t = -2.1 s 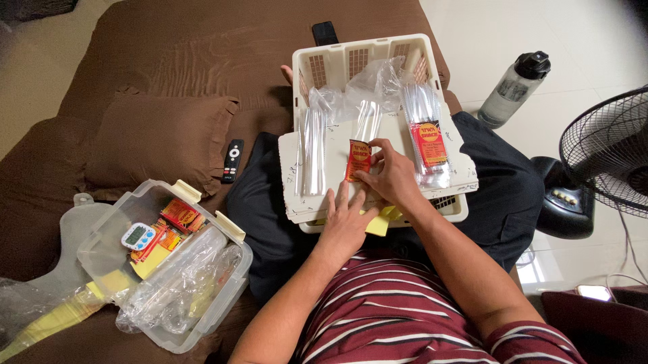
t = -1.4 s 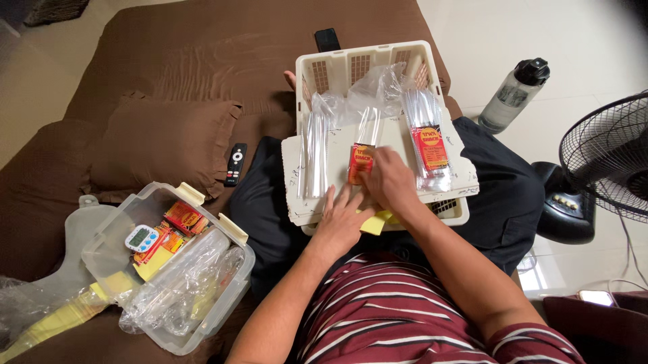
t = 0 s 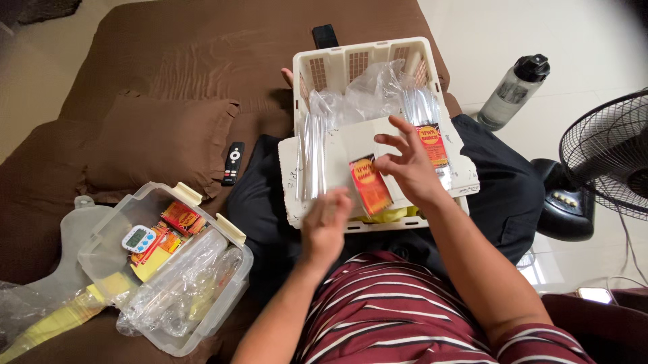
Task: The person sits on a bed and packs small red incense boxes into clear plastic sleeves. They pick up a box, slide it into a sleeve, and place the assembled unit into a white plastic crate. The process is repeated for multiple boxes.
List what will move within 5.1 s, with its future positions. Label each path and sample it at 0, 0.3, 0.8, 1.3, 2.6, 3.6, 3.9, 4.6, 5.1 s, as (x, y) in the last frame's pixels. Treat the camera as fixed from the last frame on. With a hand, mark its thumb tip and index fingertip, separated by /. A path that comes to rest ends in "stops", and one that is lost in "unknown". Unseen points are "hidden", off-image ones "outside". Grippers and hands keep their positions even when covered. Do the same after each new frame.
clear plastic sleeve with red label: (369, 182) (370, 215) (356, 183) (353, 191) (370, 223) (426, 142) (423, 135) (416, 117) (419, 147)
stack of red labels: hidden (305, 188) (308, 199) (310, 200) (317, 204) (331, 215) (329, 214) (292, 214) (262, 214)
left hand: (346, 202)/(343, 195) (339, 188)/(335, 177) (342, 192)/(331, 182) (343, 195)/(333, 184) (354, 199)/(343, 188) (351, 212)/(353, 204) (350, 214)/(351, 206) (310, 208)/(308, 198) (279, 206)/(280, 199)
right hand: (378, 164)/(391, 119) (374, 195)/(379, 139) (349, 203)/(358, 192) (357, 201)/(361, 200) (371, 201)/(378, 162) (438, 134)/(450, 107) (415, 148)/(434, 121) (388, 160)/(408, 121) (315, 199)/(312, 185)

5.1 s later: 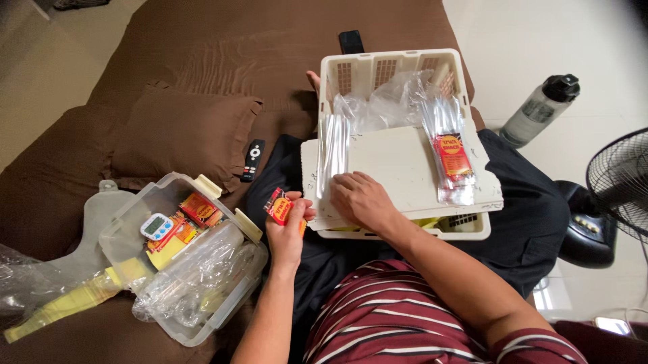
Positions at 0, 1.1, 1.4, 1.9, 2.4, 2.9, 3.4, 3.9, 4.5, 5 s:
stack of red labels: (281, 208) (332, 211) (338, 209) (362, 206) (336, 201) (281, 172) (257, 186) (246, 193) (337, 185) (396, 205)
clear plastic sleeve: (337, 160) (385, 157) stops
bunch of red labels: (200, 209) (200, 209) (200, 209) (200, 209) (200, 209) (200, 209) (201, 177) (186, 187) (270, 196) (362, 223)
left hand: (299, 202)/(300, 195) (341, 204)/(348, 198) (346, 203)/(353, 197) (370, 205)/(380, 195) (350, 207)/(362, 203) (212, 161)/(216, 165) (220, 181)/(211, 182) (198, 193)/(171, 188) (282, 204)/(277, 185) (354, 222)/(353, 211)
right hand: (335, 198)/(333, 184) (382, 208)/(382, 185) (384, 202)/(387, 179) (371, 254)/(363, 197) (349, 218)/(351, 151) (276, 155)/(259, 156) (244, 172)/(239, 172) (232, 183)/(228, 181) (312, 199)/(315, 177) (381, 217)/(376, 198)

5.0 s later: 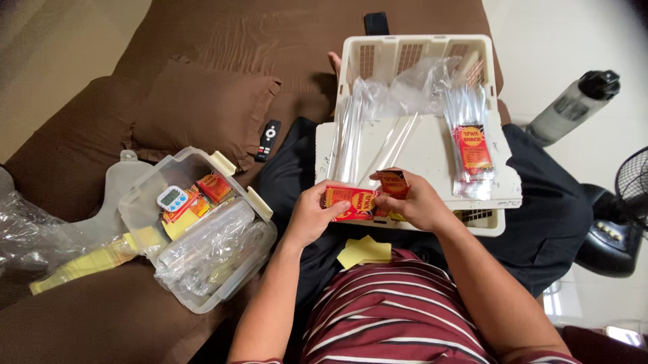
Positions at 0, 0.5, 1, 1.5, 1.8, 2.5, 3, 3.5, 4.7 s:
stack of red labels: (393, 187) (415, 174) (420, 175) (404, 190) (398, 196) (394, 185) (400, 180) (393, 182) (381, 181)
bunch of red labels: (350, 202) (347, 191) (354, 194) (349, 186) (347, 182) (373, 179) (382, 184) (377, 177) (369, 179)
left hand: (348, 203)/(348, 192) (335, 189)/(335, 181) (345, 188)/(344, 180) (339, 181)/(343, 177) (338, 179)/(342, 175) (370, 183)/(371, 176) (387, 194)/(381, 189) (367, 183)/(367, 175) (364, 181)/(363, 175)
right hand: (376, 199)/(372, 179) (395, 188)/(395, 164) (408, 193)/(408, 149) (387, 198)/(384, 166) (387, 199)/(384, 170) (388, 190)/(410, 156) (397, 180)/(406, 152) (394, 190)/(401, 155) (400, 199)/(401, 180)

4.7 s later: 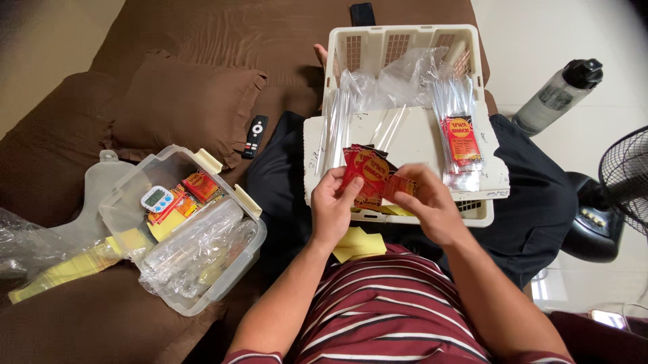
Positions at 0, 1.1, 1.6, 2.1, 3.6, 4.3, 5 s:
stack of red labels: (377, 178) (409, 188) (417, 189) (418, 186) (388, 224) (386, 226) (394, 212)
loose red labels with yellow backing: (359, 244) (365, 237) (365, 228) (380, 198) (372, 214) hidden hidden
left hand: (359, 178)/(358, 172) (334, 260)/(357, 237) (349, 240)/(355, 233) (358, 197)/(369, 185) (374, 220)/(368, 178) (375, 215)/(390, 179) (399, 259)/(415, 182)
right hand: (395, 195)/(397, 177) (401, 189)/(399, 145) (402, 186)/(400, 156) (397, 186)/(405, 161) (377, 231)/(367, 220) (399, 204)/(372, 209) (381, 223)/(365, 203)

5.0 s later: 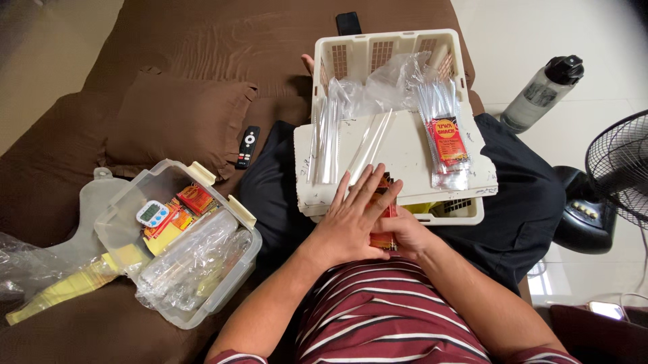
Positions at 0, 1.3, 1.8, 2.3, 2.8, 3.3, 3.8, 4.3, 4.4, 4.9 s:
stack of red labels: (384, 214) (353, 199) (373, 226) (316, 216) (336, 215) (353, 197) (355, 187) (359, 192) (355, 190) (388, 204)
left hand: (391, 261)/(402, 184) (359, 179)/(364, 169) (381, 215)/(390, 205) (322, 210)/(331, 199) (342, 210)/(351, 200) (369, 199)/(373, 188) (365, 184)/(364, 168) (371, 192)/(367, 173) (374, 195)/(375, 176) (402, 206)/(410, 200)
right hand: (372, 226)/(357, 207) (366, 221)/(361, 233) (377, 258)/(345, 204) (355, 205)/(355, 163) (375, 189)/(378, 174) (371, 193)/(373, 177) (354, 233)/(370, 169) (354, 236)/(369, 172) (368, 220)/(372, 177) (420, 226)/(424, 218)

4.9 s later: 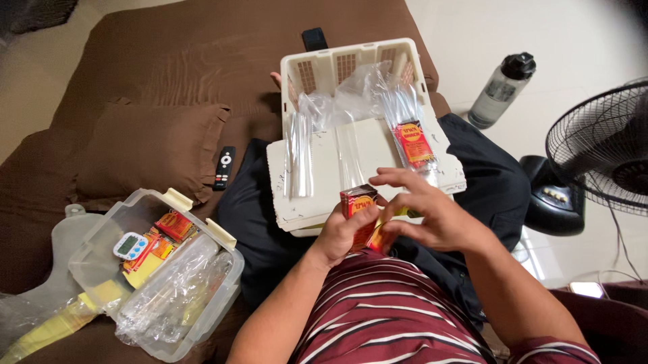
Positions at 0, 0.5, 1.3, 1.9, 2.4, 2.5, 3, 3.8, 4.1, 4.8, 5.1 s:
stack of red labels: (360, 211) (351, 220) (339, 221) (354, 222) (358, 224) (359, 224) (359, 224) (359, 223) (360, 223) (359, 226) (323, 200)
clear plastic sleeve: (349, 154) (349, 154) (349, 154) (339, 144) (340, 154) (344, 144) (341, 147) (339, 148) (341, 141) (341, 151) (349, 147)
single red label: (383, 237) hidden hidden hidden (344, 132) (346, 147) (342, 158) (342, 159) (338, 163) (344, 161) (351, 157)
flat white board: (367, 168) (367, 168) (363, 152) (361, 156) stops
left hand: (374, 212)/(381, 205) (356, 218)/(357, 203) (338, 218)/(343, 201) (344, 228)/(351, 212) (344, 223)/(355, 214) (343, 222)/(355, 213) (343, 220)/(356, 213) (338, 221)/(355, 217) (343, 220)/(356, 213) (344, 226)/(356, 216) (340, 202)/(340, 186)
right hand: (391, 230)/(394, 222) (402, 209)/(393, 156) (371, 187)/(385, 142) (350, 169)/(349, 125) (357, 140)/(363, 122) (355, 147)/(360, 129) (349, 156)/(355, 139) (345, 138)/(352, 122) (336, 167)/(333, 145) (347, 141)/(355, 106) (352, 130)/(372, 92)

